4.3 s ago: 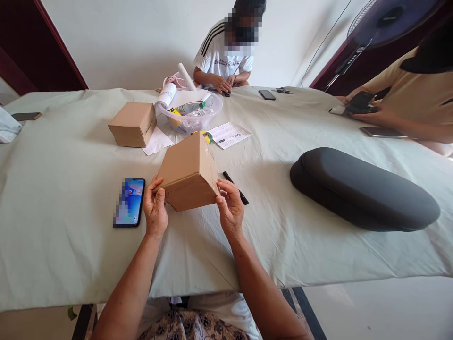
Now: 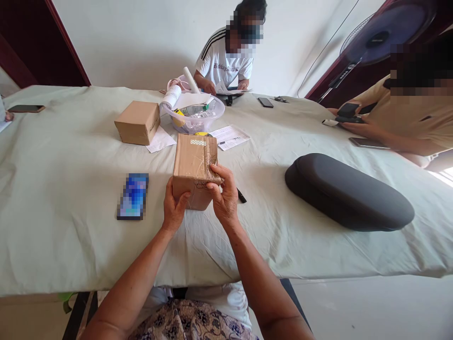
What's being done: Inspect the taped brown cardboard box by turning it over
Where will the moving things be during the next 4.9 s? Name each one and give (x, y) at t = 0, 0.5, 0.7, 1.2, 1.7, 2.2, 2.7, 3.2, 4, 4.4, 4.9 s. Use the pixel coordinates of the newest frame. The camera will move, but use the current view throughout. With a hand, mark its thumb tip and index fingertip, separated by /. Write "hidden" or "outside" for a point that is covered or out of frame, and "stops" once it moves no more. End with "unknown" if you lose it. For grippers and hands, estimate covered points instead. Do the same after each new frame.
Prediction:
black marker pen: (240, 195) (240, 195) (240, 195) (240, 195) (233, 182) (271, 217) (248, 206) (270, 202) (230, 181) (230, 185) (231, 186)
right hand: (209, 182)/(209, 166) (209, 183)/(208, 168) (205, 183)/(206, 172) (228, 177)/(229, 165) (237, 184)/(228, 182) (268, 221)/(262, 210) (233, 202)/(234, 195) (257, 198)/(259, 187) (219, 189)/(222, 182) (221, 187)/(225, 181) (222, 187)/(226, 181)

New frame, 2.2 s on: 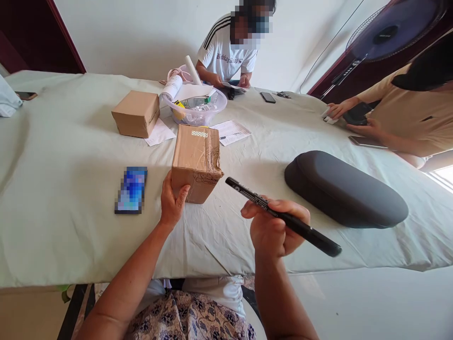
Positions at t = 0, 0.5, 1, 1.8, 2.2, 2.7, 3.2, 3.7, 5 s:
black marker pen: (282, 215) (264, 205) (289, 200) (231, 176) (231, 181) stops
right hand: (272, 218)/(266, 206) (236, 198)/(237, 190) (261, 194)/(263, 183) (218, 184)/(222, 177) (221, 182)/(225, 176) stops

